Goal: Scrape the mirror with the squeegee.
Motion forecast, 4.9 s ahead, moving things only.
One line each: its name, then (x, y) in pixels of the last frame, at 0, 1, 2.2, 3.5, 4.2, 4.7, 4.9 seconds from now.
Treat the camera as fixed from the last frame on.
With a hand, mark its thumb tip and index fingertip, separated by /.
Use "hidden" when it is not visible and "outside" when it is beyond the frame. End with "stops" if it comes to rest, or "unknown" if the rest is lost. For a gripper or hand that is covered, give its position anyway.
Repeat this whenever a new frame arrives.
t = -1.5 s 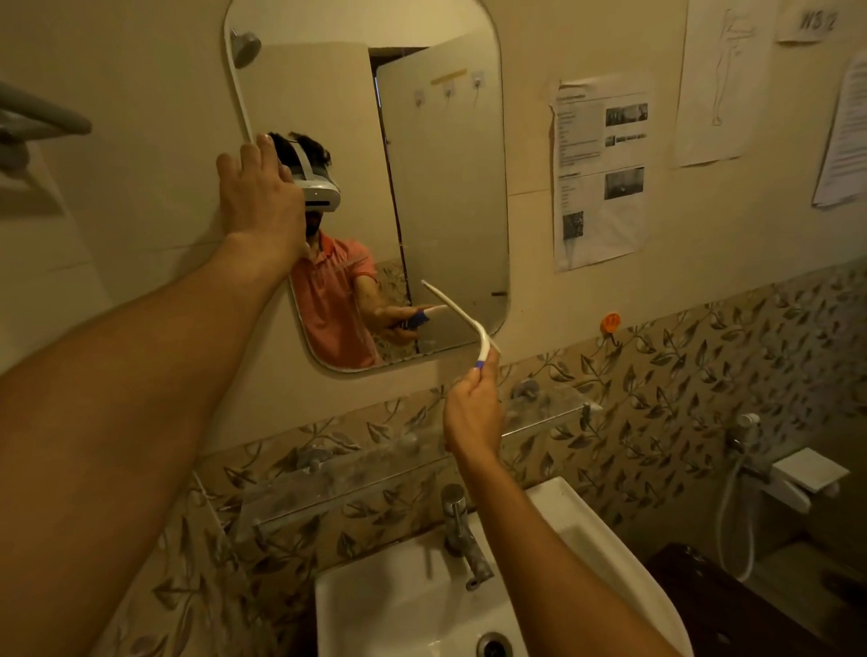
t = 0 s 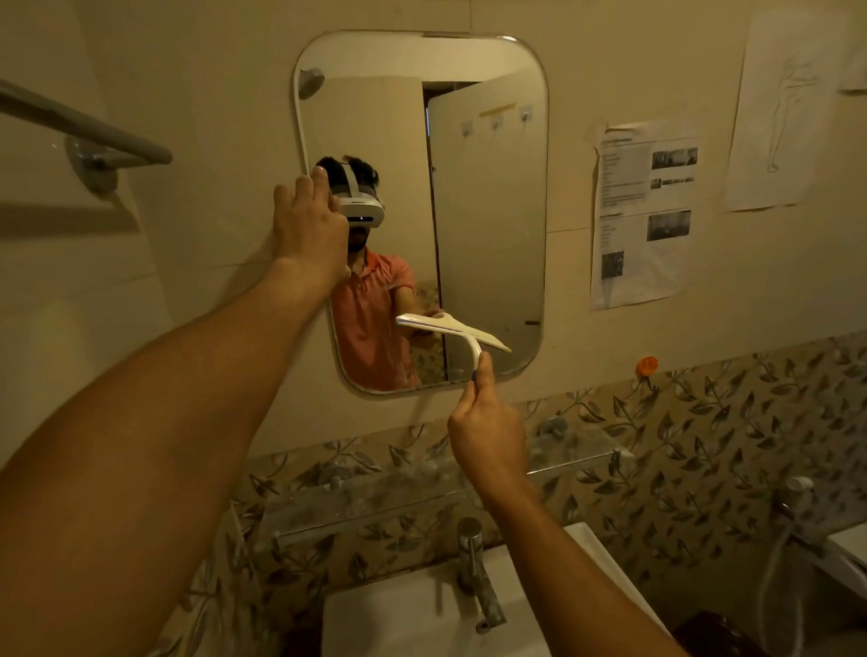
white squeegee with blue handle: (473, 344) (433, 285) (387, 332) (407, 371) (469, 373) (478, 230) (473, 228)
left hand: (344, 258)/(321, 200) (319, 256)/(324, 203) (318, 248)/(317, 204) (334, 265)/(323, 197) stops
right hand: (470, 382)/(487, 345) (432, 340)/(447, 277) (409, 402)/(403, 336) (459, 419)/(422, 370) (519, 435)/(493, 381) (490, 276)/(495, 224) (479, 278)/(489, 225)

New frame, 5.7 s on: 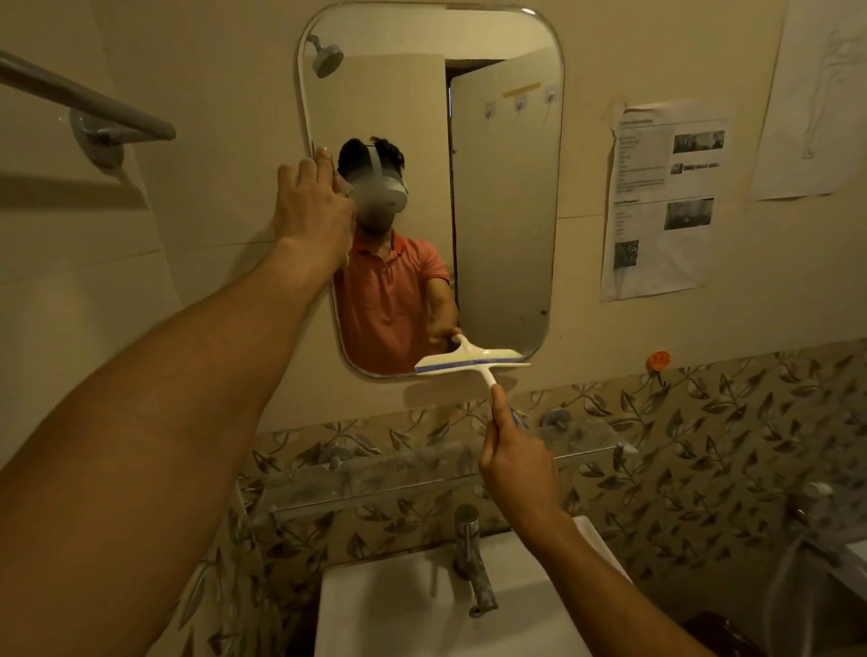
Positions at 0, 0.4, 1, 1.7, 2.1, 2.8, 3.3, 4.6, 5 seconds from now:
white squeegee with blue handle: (488, 378) (474, 340) (448, 403) (425, 27) outside (363, 197) (375, 295) (384, 301) (386, 262)
left hand: (339, 243)/(324, 180) (335, 240)/(325, 180) (339, 229)/(327, 185) (341, 233)/(332, 177) (336, 236)/(328, 175) (265, 159)/(279, 105) (313, 193)/(325, 152) (320, 201)/(324, 135) (322, 194)/(320, 144)
right hand: (491, 425)/(504, 379) (485, 387)/(492, 336) (455, 449)/(463, 398) (447, 76)/(444, 17) (411, 73)/outside (366, 267)/(383, 191) (385, 366)/(398, 293) (395, 362)/(406, 292) (391, 332)/(405, 260)

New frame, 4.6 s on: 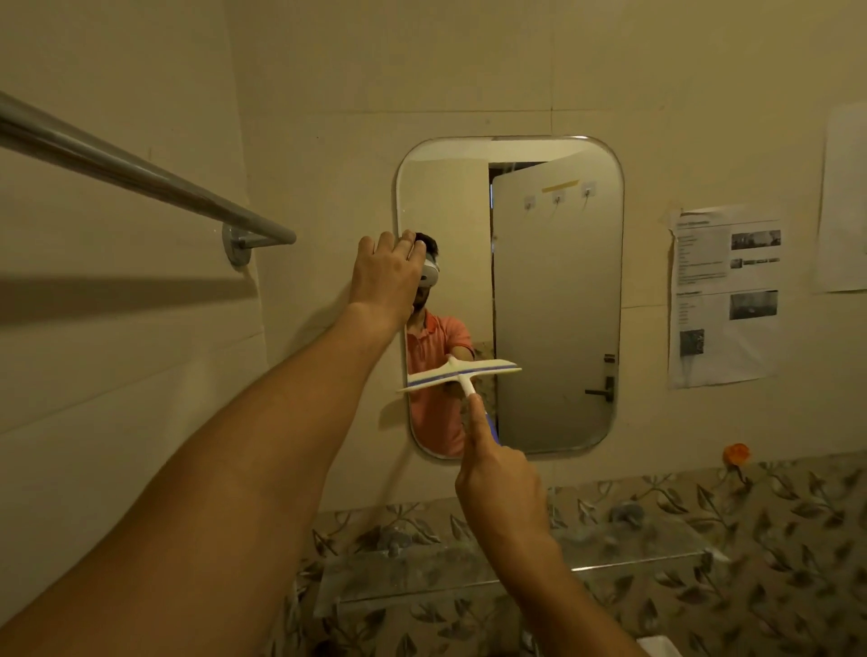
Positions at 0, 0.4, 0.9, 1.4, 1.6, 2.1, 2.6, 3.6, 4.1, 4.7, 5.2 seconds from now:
white squeegee with blue handle: (467, 387) (472, 351) (474, 413) (422, 379) (439, 388) (473, 422) (516, 451) (552, 211) (531, 394) (614, 245) (615, 214)
left hand: (405, 292)/(414, 238) (407, 286)/(409, 244) (415, 284)/(410, 247) (418, 282)/(417, 237) (419, 297)/(417, 240) (417, 306)/(413, 245) (419, 303)/(413, 247) (423, 307)/(413, 244) (423, 301)/(411, 242) stops
right hand: (476, 448)/(490, 380) (473, 418)/(491, 350) (482, 484)/(495, 417) (462, 445)/(443, 382) (489, 445)/(458, 390) (525, 488)/(501, 430) (565, 522)/(548, 459) (553, 255)/(568, 199) (530, 445)/(548, 389) (615, 273)/(625, 235) (614, 240)/(627, 201)

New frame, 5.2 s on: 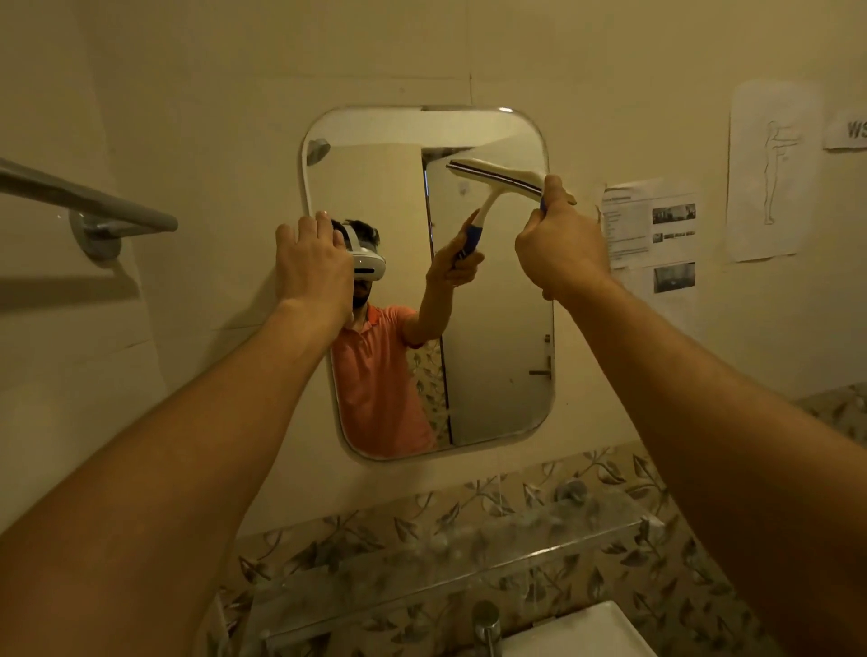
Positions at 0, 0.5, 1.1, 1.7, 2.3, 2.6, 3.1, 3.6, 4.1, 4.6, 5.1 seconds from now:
white squeegee with blue handle: (538, 187) (519, 343) (519, 384) (580, 289) (548, 399) (527, 422) (525, 359) (473, 196) (487, 354) (497, 306) (427, 89)
left hand: (345, 290)/(323, 230) (342, 295)/(316, 238) (347, 294)/(323, 233) (351, 298)/(320, 249) (346, 309)/(319, 239) (347, 311)/(321, 239) (345, 302)/(324, 231) (342, 295)/(320, 239) (345, 300)/(322, 231) (352, 309)/(328, 223) (347, 301)/(328, 221)
right hand: (539, 215)/(550, 173) (519, 373)/(529, 338) (518, 407)/(523, 376) (578, 309)/(595, 277) (546, 421)/(563, 391) (519, 448)/(538, 417) (524, 380)/(527, 350) (479, 240)/(486, 183) (496, 400)/(501, 342) (502, 343)/(502, 297) (445, 125)/(433, 62)

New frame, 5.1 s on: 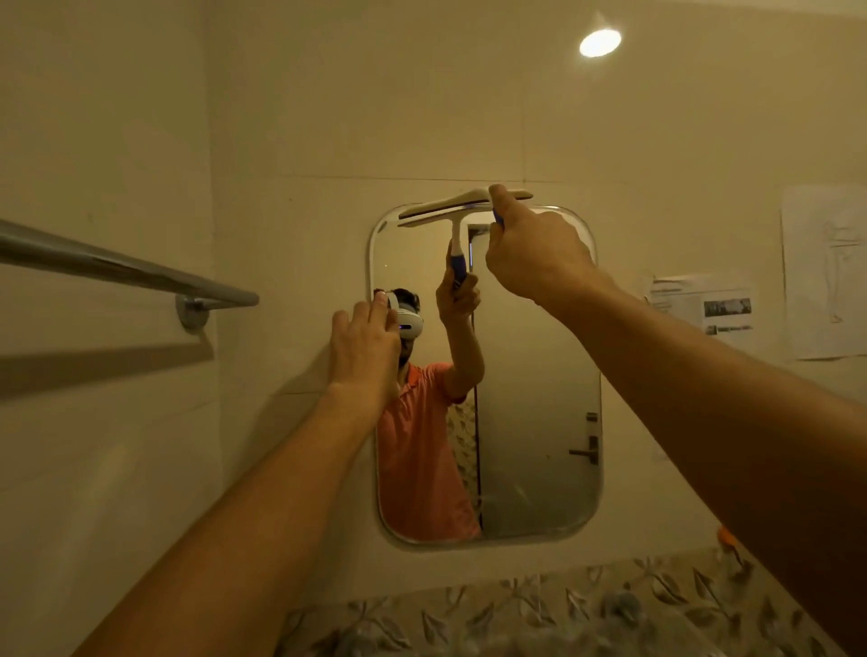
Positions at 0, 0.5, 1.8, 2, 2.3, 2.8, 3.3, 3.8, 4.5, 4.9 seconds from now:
white squeegee with blue handle: (489, 199) (435, 201) (420, 248) (448, 293) (461, 303) (421, 220) (477, 315) (536, 208) (549, 284) (595, 218)
left hand: (397, 376)/(387, 302) (389, 365)/(383, 312) (401, 401)/(391, 381) (400, 407)/(390, 378) (402, 405)/(395, 377) (402, 406)/(392, 396) (402, 412)/(397, 391) (406, 394)/(398, 388) (408, 403)/(405, 385) (407, 402)/(400, 384)
right hand: (503, 229)/(495, 177) (460, 247)/(448, 186) (448, 306)/(437, 242) (480, 351)/(472, 291) (483, 352)/(478, 294) (448, 278)/(440, 211) (483, 377)/(495, 314) (535, 240)/(539, 197) (547, 312)/(563, 268) (590, 244)/(612, 201)

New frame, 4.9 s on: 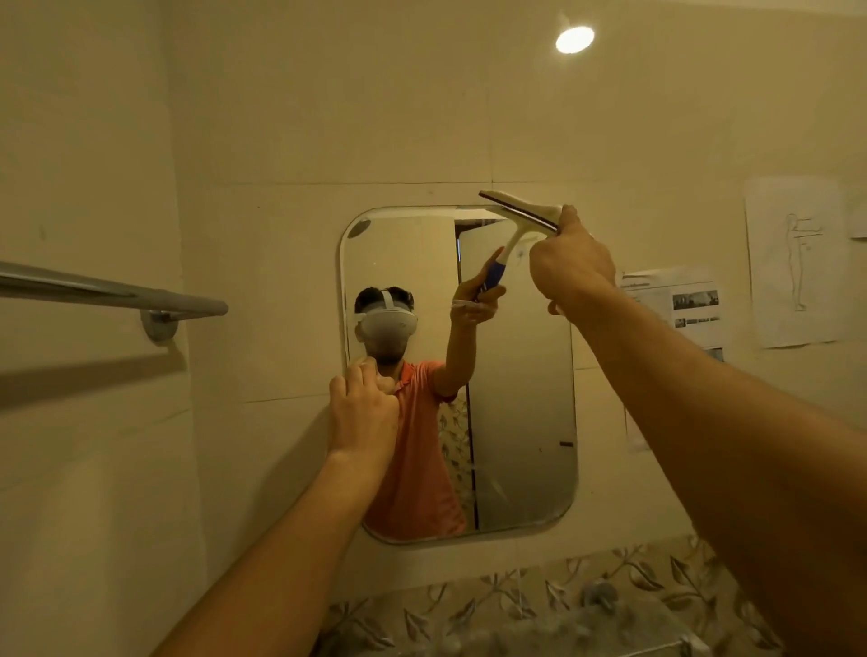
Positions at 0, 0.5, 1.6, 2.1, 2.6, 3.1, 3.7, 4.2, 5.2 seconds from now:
white squeegee with blue handle: (555, 218) (531, 269) (535, 264) (497, 310) (549, 215) (530, 301) (507, 234) (478, 260) (372, 212)
left hand: (381, 404)/(375, 386) (382, 400)/(374, 382) (380, 395)/(380, 371) (383, 399)/(380, 374) (382, 391)/(380, 360) (381, 400)/(378, 382) (386, 396)/(378, 366) (381, 404)/(378, 366) (378, 409)/(382, 376)
right hand: (551, 244)/(571, 200) (513, 305)/(543, 254) (515, 292)/(551, 251) (489, 332)/(506, 296) (539, 239)/(549, 214) (513, 340)/(548, 291) (503, 267)/(524, 212) (483, 315)/(491, 244) (403, 263)/(385, 194)

